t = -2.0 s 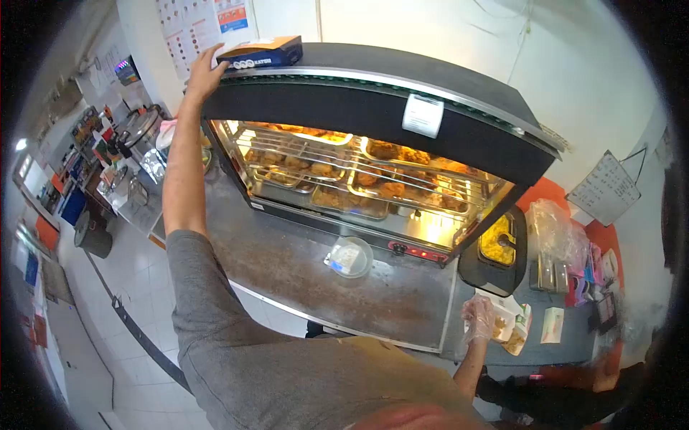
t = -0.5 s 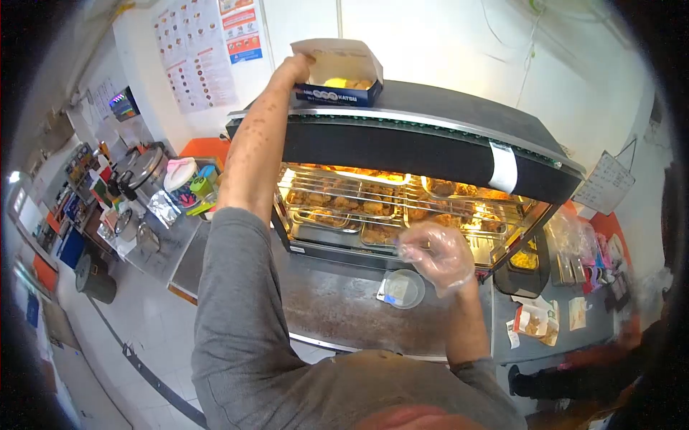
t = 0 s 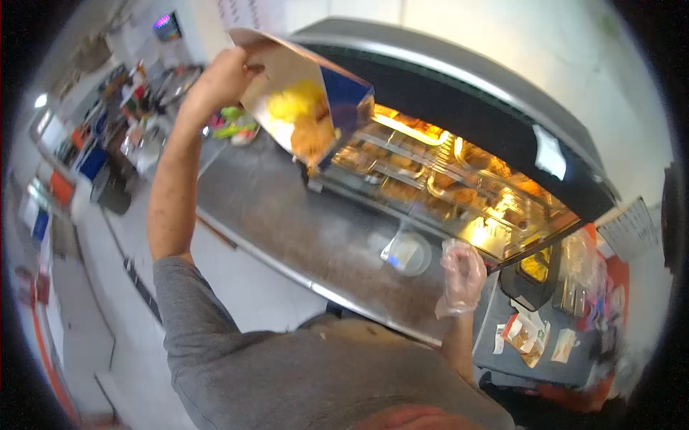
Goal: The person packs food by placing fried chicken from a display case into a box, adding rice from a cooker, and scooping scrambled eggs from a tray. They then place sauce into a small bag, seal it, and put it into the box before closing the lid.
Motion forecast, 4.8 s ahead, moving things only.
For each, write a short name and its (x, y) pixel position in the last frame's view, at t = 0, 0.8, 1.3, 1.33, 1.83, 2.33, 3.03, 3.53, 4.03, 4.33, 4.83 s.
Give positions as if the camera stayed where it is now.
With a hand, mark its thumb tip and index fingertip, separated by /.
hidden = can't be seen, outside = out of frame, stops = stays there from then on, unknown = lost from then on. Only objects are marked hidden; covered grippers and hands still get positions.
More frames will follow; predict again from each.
blue and white takeaway box: (305, 105) (303, 240) (307, 245) (307, 245) (302, 218) stops
large steel rice cooker lid: (181, 83) (181, 83) (181, 83) (181, 83) (181, 83) (181, 83) (175, 87) (181, 71) (187, 55) (182, 59) (181, 86)
left hand: (262, 73)/(273, 53) (274, 234)/(279, 223) (281, 236)/(284, 228) (282, 236)/(284, 227) (215, 209)/(219, 205) (160, 148)/(157, 149) (150, 98)/(154, 87) unknown
right hand: (447, 258)/(451, 252) (322, 222)/(329, 222) (314, 237)/(319, 232) (316, 237)/(320, 230) (302, 207)/(310, 200) (229, 172)/(237, 171) (171, 119)/(173, 119) unknown

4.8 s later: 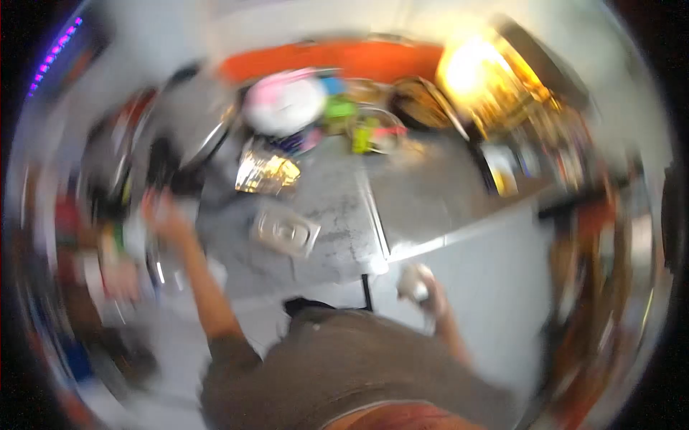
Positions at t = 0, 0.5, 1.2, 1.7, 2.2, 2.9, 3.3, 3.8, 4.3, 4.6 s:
blue and white takeaway box: (503, 172) (503, 172) (503, 172) (503, 172) (493, 167) (494, 170) (520, 189) (550, 163) (550, 157) (550, 157)
white wrapped rice ball: (413, 283) (518, 287) (535, 245) (537, 235) (480, 177) (480, 184) (507, 202) (545, 172) stops
white paper order receipt: (590, 106) (590, 106) (590, 106) (590, 106) (590, 106) (590, 106) (590, 106) (590, 106) (590, 105) (576, 129)
left hand: (174, 191)/(157, 190) (534, 170)/(528, 163) (559, 144)/(555, 139) (486, 180)/(478, 181) (479, 177)/(476, 179) (483, 174)/(477, 175) (512, 187)/(506, 195) (549, 158)/(542, 154) (590, 108)/(592, 101) (577, 133)/(576, 128)
right hand: (424, 274)/(406, 268) (522, 271)/(511, 267) (549, 232)/(540, 233) (545, 226)/(540, 225) (489, 180)/(485, 170) (536, 181)/(535, 180) (555, 274)/(553, 276) (569, 225)/(569, 224) (573, 179)/(572, 179) (579, 147)/(578, 147)

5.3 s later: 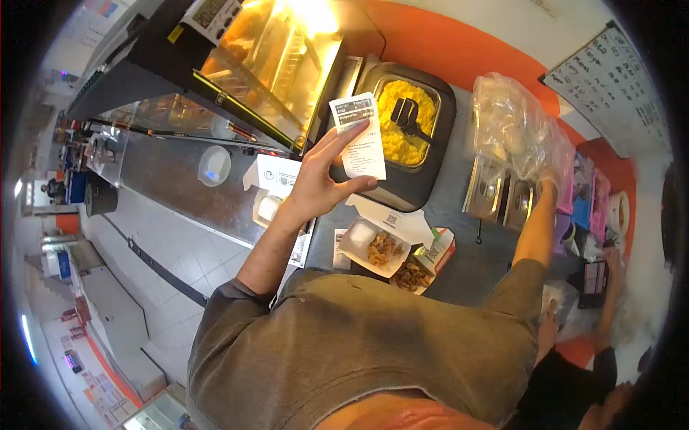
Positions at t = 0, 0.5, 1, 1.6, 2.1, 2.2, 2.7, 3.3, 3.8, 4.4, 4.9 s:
white paper order receipt: (360, 135) (370, 124) (333, 133) (198, 210) (205, 203) (214, 198) (343, 210) (279, 235) (242, 250) (252, 217) (260, 227)
small clear bag of salad: hidden hidden (505, 151) (278, 210) (266, 206) stops
small dark sauce packet: hidden hidden hidden hidden hidden hidden hidden hidden (592, 197) (284, 222) (284, 222)
left hand: (375, 181)/(367, 121) (388, 159)/(382, 112) (353, 163)/(339, 116) (215, 227)/(191, 203) (219, 221)/(201, 195) (229, 215)/(212, 188) (358, 234)/(353, 207) (281, 235)/(269, 222) (261, 258)/(249, 248) (251, 229)/(243, 212) (259, 240)/(242, 223)
right hand: (544, 154)/(546, 158) (544, 142)/(547, 143) (511, 146)/(513, 139) (267, 212)/(265, 203) (259, 221)/(259, 215) (282, 213)/(279, 206) (580, 201)/(578, 201) (580, 190)/(582, 190) (598, 199)/(596, 191) (300, 201)/(303, 195) (284, 255)/(291, 254)

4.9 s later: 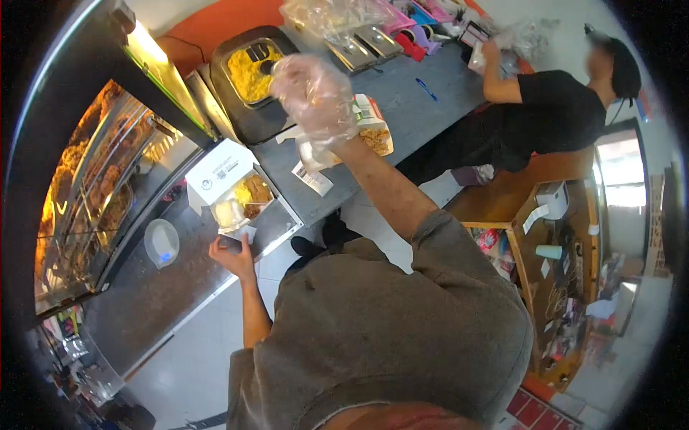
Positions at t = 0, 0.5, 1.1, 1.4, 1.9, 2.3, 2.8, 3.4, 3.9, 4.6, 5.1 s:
white wrapped rice ball: (312, 151) (312, 151) (312, 151) (312, 151) (312, 151) (312, 151) (312, 151) (312, 151) (306, 149) (268, 282) (176, 324)
blue pen: (426, 89) (426, 89) (426, 89) (426, 89) (423, 85) (386, 132) (332, 185) (350, 179) (405, 117) hidden hidden
left hand: (248, 235)/(222, 236) (219, 230)/(223, 230) (132, 243)/(132, 237) (174, 243)/(164, 251) (328, 186)/(309, 177) (325, 192)/(309, 179) (324, 194)/(308, 178) (325, 195)/(307, 179) (310, 151)/(312, 138) (281, 300)/(249, 286) (169, 398)/(153, 396)
right hand: (276, 87)/(280, 79) (200, 199)/(203, 189) (282, 250)/(269, 238) (380, 152)/(388, 159) (422, 100)/(427, 97) (361, 133)/(363, 136) (321, 179)/(318, 188) (340, 169)/(341, 173) (408, 119)/(407, 100) (273, 292)/(259, 273) (176, 333)/(176, 322)

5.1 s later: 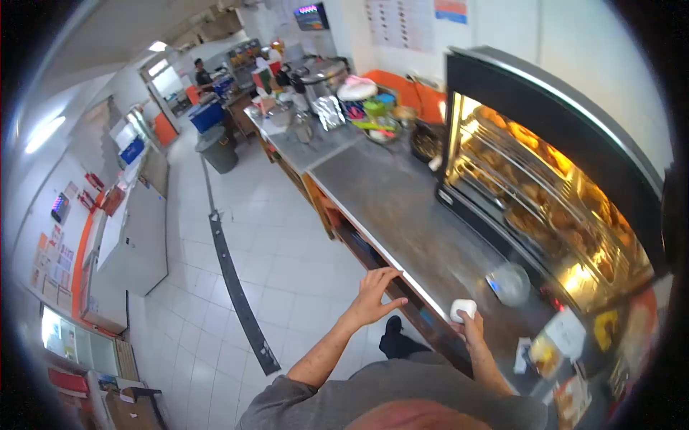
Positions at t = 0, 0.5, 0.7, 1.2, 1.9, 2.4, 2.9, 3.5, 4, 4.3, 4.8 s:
smaller steel rice cooker lid: hidden (299, 69) (299, 69) (299, 69) (299, 69) (294, 68) (288, 52) (278, 48) (277, 46) (279, 60) (259, 63)
white wrapped rice ball: (463, 311) (292, 171) (281, 157) (306, 102) hidden hidden hidden hidden hidden hidden hidden
pink printed wrapped rice ball: hidden hidden hidden hidden hidden hidden hidden hidden (290, 68) (258, 84) (248, 127)
left hand: (403, 301)/(400, 273) (252, 224)/(248, 220) (238, 186)/(236, 185) (282, 86)/(284, 81) (287, 67)/(296, 57) (280, 72)/(281, 66) (276, 54)/(280, 45) (277, 42)/(281, 34) (278, 48)/(283, 39) (279, 77)/(280, 67) (270, 98)/(277, 92)
right hand: (458, 313)/(460, 308) (292, 174)/(298, 164) (278, 156)/(287, 151) (305, 98)/(313, 100) (285, 67)/(293, 68) (270, 90)/(271, 92) (279, 73)/(281, 75) (305, 78)/(310, 76) (281, 76)/(288, 71) (250, 86)/(260, 81) (247, 126)/(252, 122)

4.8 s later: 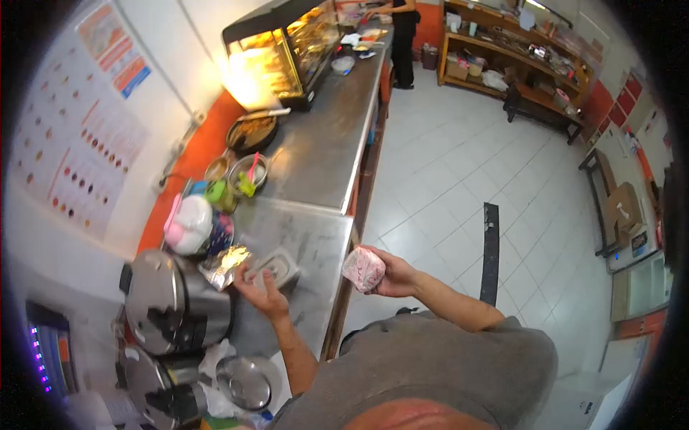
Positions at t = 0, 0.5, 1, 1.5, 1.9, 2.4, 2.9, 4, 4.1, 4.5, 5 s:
pink printed wrapped rice ball: (364, 270) (453, 135) (493, 114) (398, 27) (368, 30) stops
left hand: (265, 272)/(242, 267) (348, 124)/(340, 120) (430, 50)/(428, 48) (385, 49)/(381, 49) (381, 34)/(377, 36) (373, 41)/(372, 43) (339, 35)/(334, 42) (356, 25)/(353, 27) (354, 24)/(350, 27) (340, 34)/(341, 40) (348, 27)/(347, 31)
right hand: (370, 246)/(352, 253) (460, 130)/(452, 134) (495, 104)/(492, 110) (401, 25)/(397, 28) (368, 32)/(366, 32) (370, 38)/(366, 37) (341, 33)/(342, 36) (332, 34)/(330, 34) (329, 32)/(328, 33) (331, 35)/(331, 36) (336, 34)/(336, 35)

